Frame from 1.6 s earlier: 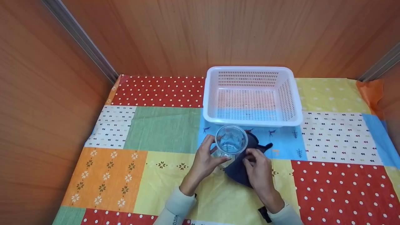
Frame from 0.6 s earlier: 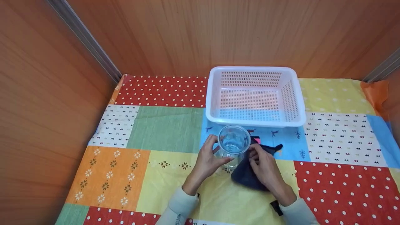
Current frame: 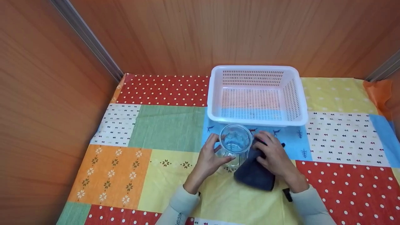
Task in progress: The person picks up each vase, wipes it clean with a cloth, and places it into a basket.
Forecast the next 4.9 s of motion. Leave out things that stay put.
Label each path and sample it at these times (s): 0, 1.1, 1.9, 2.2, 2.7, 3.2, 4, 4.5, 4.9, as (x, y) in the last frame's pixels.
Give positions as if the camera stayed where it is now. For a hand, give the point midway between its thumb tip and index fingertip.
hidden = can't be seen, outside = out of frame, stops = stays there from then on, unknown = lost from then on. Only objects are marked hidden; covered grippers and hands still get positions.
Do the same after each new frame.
dark gray and pink cloth: (258, 169) (260, 186) (267, 180) (267, 181) (262, 187) (265, 189) stops
right hand: (253, 152) (267, 157) (272, 166) (270, 167) (266, 175) (265, 173) (283, 127) (282, 125) (281, 122)

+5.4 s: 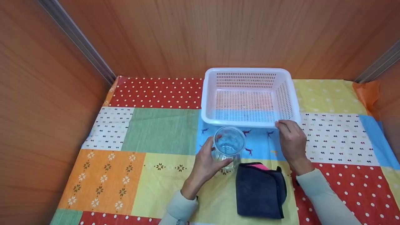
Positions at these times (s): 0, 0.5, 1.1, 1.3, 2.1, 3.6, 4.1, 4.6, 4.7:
clear glass vase: (228, 149) (228, 150) (228, 150) (229, 150) (227, 115) (235, 102) (235, 104) (238, 104) (238, 105)
left hand: (223, 148) (225, 146) (227, 145) (227, 145) (225, 113) (244, 102) (247, 103) (250, 105) (250, 106)

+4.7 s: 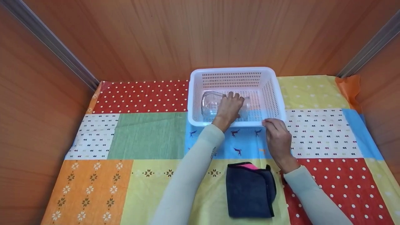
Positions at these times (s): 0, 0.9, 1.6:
left hand: (237, 106) (236, 104) (220, 117)

